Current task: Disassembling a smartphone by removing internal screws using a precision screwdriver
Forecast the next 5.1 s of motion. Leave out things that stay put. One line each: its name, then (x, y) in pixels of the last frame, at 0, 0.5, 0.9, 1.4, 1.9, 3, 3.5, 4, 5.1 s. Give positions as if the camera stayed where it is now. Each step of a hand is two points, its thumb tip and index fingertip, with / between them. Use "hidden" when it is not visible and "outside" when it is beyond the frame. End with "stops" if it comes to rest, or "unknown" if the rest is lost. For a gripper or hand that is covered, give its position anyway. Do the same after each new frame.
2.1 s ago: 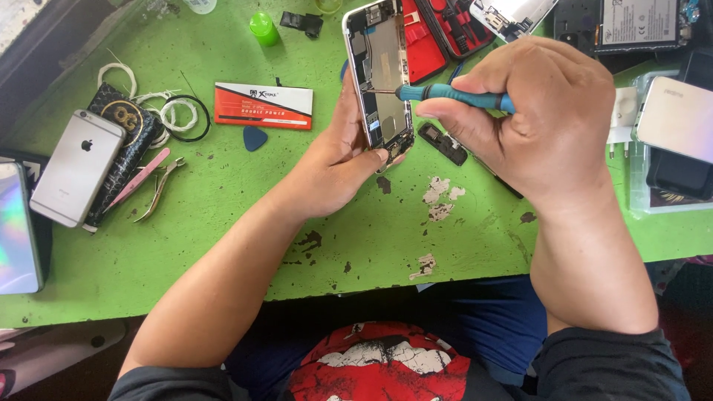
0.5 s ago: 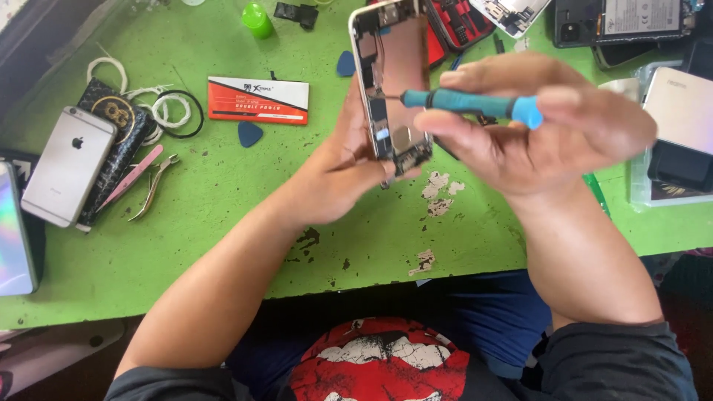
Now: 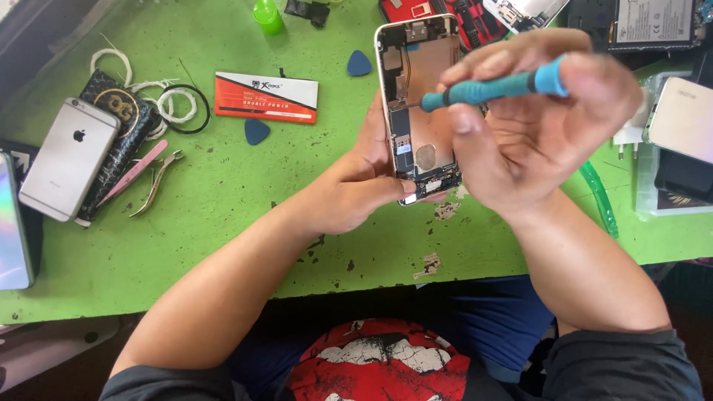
opened smartphone housing: (421, 109) (422, 111) (420, 109) (416, 106) (398, 95) (392, 92) (383, 85) (385, 88) (307, 41)
teal precision screwdriver: (490, 89) (487, 96) (488, 88) (508, 78) (487, 37) (482, 46) (497, 56) (494, 49) (518, 53)
left hand: (418, 186)/(407, 75) (417, 186)/(408, 78) (415, 184)/(413, 80) (416, 178)/(400, 72) (384, 114)/(397, 88) (385, 113)/(391, 107) (374, 104)/(380, 98) (379, 110)/(386, 94) (343, 111)/(242, 9)
right hand: (464, 93)/(576, 71) (460, 101)/(573, 77) (457, 106)/(584, 62) (477, 80)/(620, 45) (504, 35)/outside (500, 44)/outside (493, 58)/outside (496, 47)/outside (494, 61)/(641, 21)

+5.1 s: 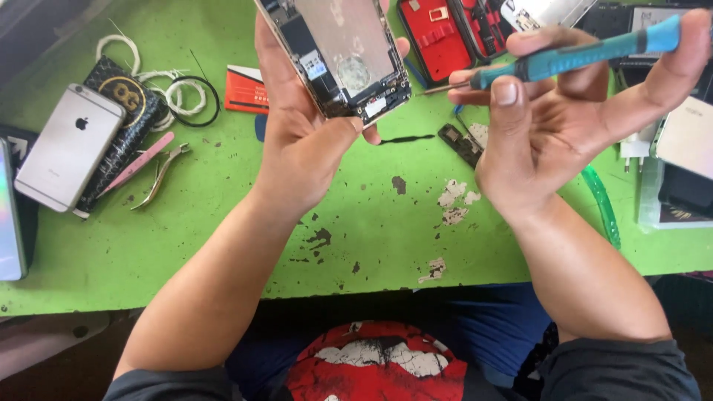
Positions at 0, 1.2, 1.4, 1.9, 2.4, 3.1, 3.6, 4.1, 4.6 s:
opened smartphone housing: (331, 39) (330, 44) (328, 47) (319, 45) (324, 66) (323, 69) (324, 69) (322, 66) (328, 47)
teal precision screwdriver: (548, 63) (565, 72) (551, 76) (536, 83) (514, 102) (507, 99) (502, 107) (457, 102) (453, 108)
left hand: (363, 112)/(266, 2) (368, 111)/(265, 6) (369, 105)/(264, 0) (364, 106)/(278, 7) (258, 66)/(370, 28) (255, 67)/(370, 30) (258, 69)/(368, 29) (272, 69)/(359, 28) (287, 61)/(371, 34)
right hand: (521, 70)/(683, 39) (526, 79)/(703, 77) (515, 82)/(693, 78) (502, 87)/(666, 87) (487, 98)/(628, 95) (476, 95)/(610, 92) (466, 105)/(598, 109) (450, 101)/(493, 87) (440, 115)/(462, 97)

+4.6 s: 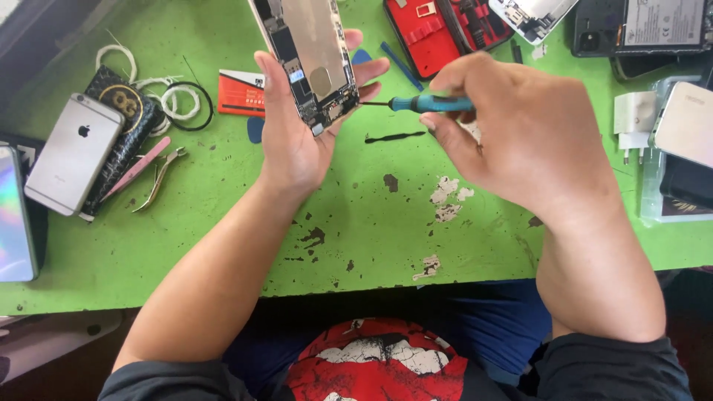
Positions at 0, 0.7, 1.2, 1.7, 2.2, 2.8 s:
opened smartphone housing: (305, 49) (313, 51) (312, 48) (274, 55) (289, 85) (296, 84)
teal precision screwdriver: (437, 105) (431, 111) (431, 102) (457, 115) (442, 138) (448, 144)
left hand: (264, 65)/(350, 34) (273, 60)/(351, 35) (270, 58)/(349, 32) (195, 57)/(310, 8) (237, 103)/(340, 32) (244, 100)/(335, 34)
right hand: (424, 112)/(446, 94) (418, 120)/(441, 99) (410, 117)/(430, 85) (425, 112)/(432, 108) (386, 134)/(412, 118) (397, 127)/(409, 107)

